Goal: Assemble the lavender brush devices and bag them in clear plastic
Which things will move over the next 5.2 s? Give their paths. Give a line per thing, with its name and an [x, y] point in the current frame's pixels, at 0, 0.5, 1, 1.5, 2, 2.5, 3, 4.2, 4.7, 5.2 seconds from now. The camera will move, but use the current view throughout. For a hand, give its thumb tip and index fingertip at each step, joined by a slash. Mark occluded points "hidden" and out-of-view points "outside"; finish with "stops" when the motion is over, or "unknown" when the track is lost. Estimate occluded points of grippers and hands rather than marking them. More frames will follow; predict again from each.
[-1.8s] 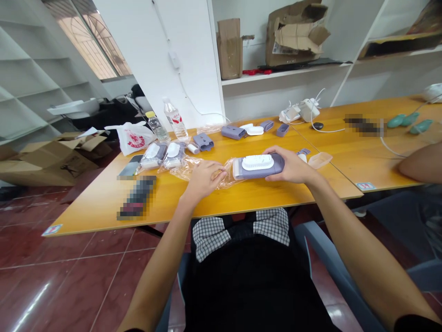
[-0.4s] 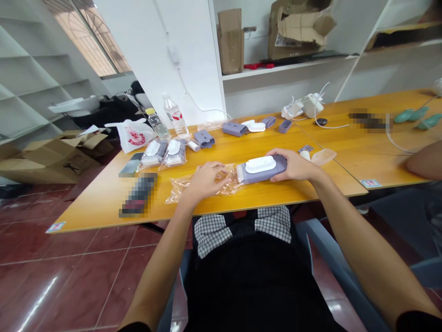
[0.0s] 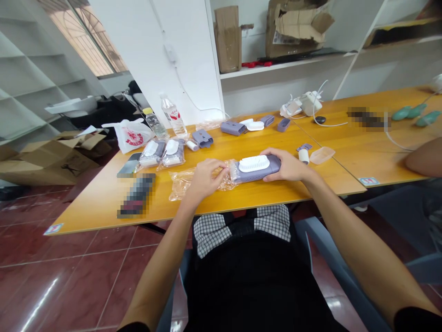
lavender brush device with white top: [256, 168] [253, 167] [265, 152] [260, 163] [269, 167] [267, 172] [272, 154] [283, 162] [273, 161] [255, 169]
clear plastic bag: [204, 181] [203, 185] [210, 180] [205, 180] [210, 181] [211, 185] [213, 181] [225, 185] [223, 185] [214, 186]
left hand: [228, 170]/[228, 172] [232, 178]/[230, 165] [230, 176]/[228, 176] [229, 169]/[227, 171] [235, 173]/[229, 178] [228, 172]/[229, 169] [217, 168]/[220, 169] [234, 169]/[252, 170] [240, 167]/[242, 170] [239, 162]/[241, 164]
right hand: [262, 180]/[259, 160] [259, 181]/[258, 159] [267, 168]/[272, 145] [265, 176]/[266, 155] [275, 179]/[273, 160] [276, 183]/[270, 163] [278, 172]/[278, 149] [292, 176]/[288, 155] [280, 176]/[280, 156] [261, 184]/[260, 161]

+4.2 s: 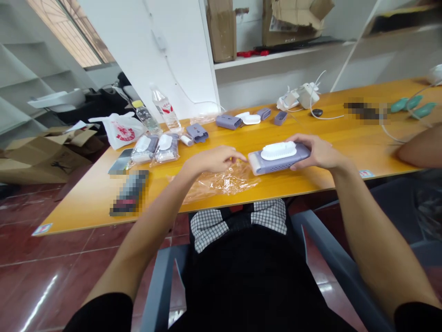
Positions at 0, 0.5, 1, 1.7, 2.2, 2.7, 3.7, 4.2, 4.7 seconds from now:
lavender brush device with white top: [279, 156] [269, 155] [250, 163] [244, 166] [242, 167] [238, 168] [234, 160] stops
clear plastic bag: [220, 181] [217, 180] [209, 181] [207, 180] [207, 176] [206, 169] [205, 142] stops
left hand: [229, 163]/[247, 165] [235, 161]/[237, 165] [234, 157]/[236, 159] [232, 154]/[235, 154] [234, 160]/[237, 163] [240, 155]/[243, 159] [223, 160]/[222, 160] [224, 156]/[224, 155] [226, 156]/[227, 158]
right hand: [287, 170]/[284, 148] [276, 170]/[275, 149] [257, 178]/[255, 155] [250, 179]/[247, 156] [250, 181]/[245, 160] [245, 181]/[241, 160] [239, 175]/[238, 156] [237, 177]/[236, 158] [235, 176]/[236, 158]

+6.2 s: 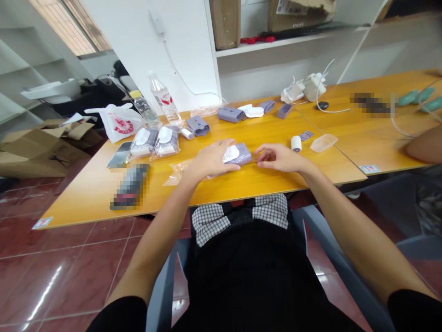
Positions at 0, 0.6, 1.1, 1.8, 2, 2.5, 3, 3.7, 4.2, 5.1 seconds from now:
lavender brush device with white top: [230, 157] [230, 165] [223, 183] [242, 168] [242, 168] [230, 168] [221, 165] [241, 181] [243, 180] [238, 181]
clear plastic bag: [211, 166] [214, 176] [227, 177] [242, 168] [243, 167] [237, 164] [223, 159] [241, 171] [242, 170] [237, 173]
left hand: [238, 168]/[235, 142] [242, 148]/[246, 148] [240, 147]/[238, 152] [242, 185]/[237, 157] [243, 185]/[237, 158] [232, 181]/[228, 155] [216, 161]/[213, 154] [233, 156]/[230, 141] [232, 154]/[229, 140] [216, 136]/[214, 140]
right hand: [258, 166]/[255, 157] [256, 161]/[255, 165] [265, 151]/[263, 155] [262, 143]/[264, 135] [258, 147]/[260, 138] [260, 146]/[260, 139] [257, 146]/[260, 144] [250, 149]/[250, 145] [254, 145]/[259, 142] [247, 158]/[253, 147]

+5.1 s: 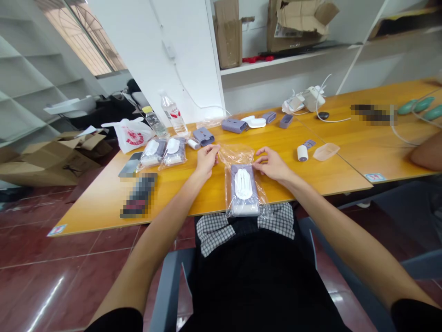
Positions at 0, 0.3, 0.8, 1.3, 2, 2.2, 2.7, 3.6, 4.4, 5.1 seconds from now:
lavender brush device with white top: [243, 189] [244, 190] [245, 193] [245, 196] [247, 189] [247, 189] [245, 186] [241, 186] [238, 187] [236, 176]
left hand: [222, 146]/[219, 150] [222, 146]/[220, 150] [232, 147]/[227, 149] [226, 145]/[224, 150] [239, 162]/[236, 158] [237, 163]/[234, 158] [231, 160]/[228, 159] [235, 160]/[229, 157] [243, 161]/[248, 155] [241, 181]/[240, 163]
right hand: [252, 167]/[257, 157] [251, 166]/[254, 159] [250, 154]/[254, 158] [257, 148]/[260, 157] [253, 154]/[261, 155] [254, 157]/[260, 154] [260, 157]/[260, 158] [251, 162]/[256, 162] [241, 173]/[241, 154] [244, 171]/[245, 153]

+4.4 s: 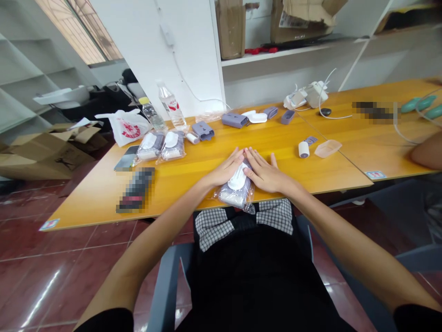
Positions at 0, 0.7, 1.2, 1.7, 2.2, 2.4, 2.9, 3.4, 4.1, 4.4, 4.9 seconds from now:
lavender brush device with white top: [237, 184] [235, 172] [233, 166] stops
clear plastic bag: [237, 184] [236, 173] [237, 166] stops
left hand: [243, 157]/[248, 150] [242, 177]/[240, 159] [226, 183]/[224, 158] [227, 185]/[224, 159] [211, 165]/[212, 154] [205, 168]/[204, 158] [206, 170]/[204, 161] [207, 170]/[206, 161] [224, 172]/[223, 156] stops
right hand: [241, 169]/[241, 149] [244, 167]/[245, 148] [252, 171]/[249, 148] [248, 182]/[245, 158] [262, 154]/[257, 140] [265, 158]/[264, 147] [270, 157]/[265, 147] [256, 160]/[250, 149] [251, 164]/[243, 155] [250, 166]/[244, 159] [248, 165]/[249, 162]

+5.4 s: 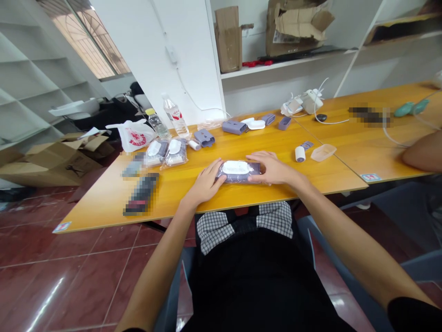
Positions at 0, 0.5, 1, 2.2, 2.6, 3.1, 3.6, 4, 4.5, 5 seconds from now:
lavender brush device with white top: [236, 171] [236, 169] [237, 164] [237, 164] [237, 164] [235, 165] [242, 173] [242, 173] [243, 172] [200, 164]
clear plastic bag: [238, 172] [237, 170] [240, 164] [240, 164] [240, 164] [238, 165] [244, 172] [244, 172] [244, 170] [200, 161]
hollow lavender plastic shell: [204, 137] [204, 137] [204, 137] [204, 137] [204, 137] [204, 137] [204, 137] [206, 137] [231, 139] [231, 139]
small white roller: [194, 145] [194, 145] [194, 145] [194, 145] [194, 145] [194, 145] [194, 145] [195, 144] [214, 143] [214, 143]
left hand: [225, 176]/[224, 162] [224, 176]/[223, 160] [211, 170]/[209, 161] unknown
right hand: [246, 181]/[242, 159] [246, 186]/[240, 160] [258, 158]/[255, 146] [268, 163]/[269, 154] [269, 160]/[269, 154] [263, 170]/[261, 159] [272, 157]/[268, 153] [273, 156]/[270, 154] [267, 161]/[265, 156] [265, 163]/[264, 159]

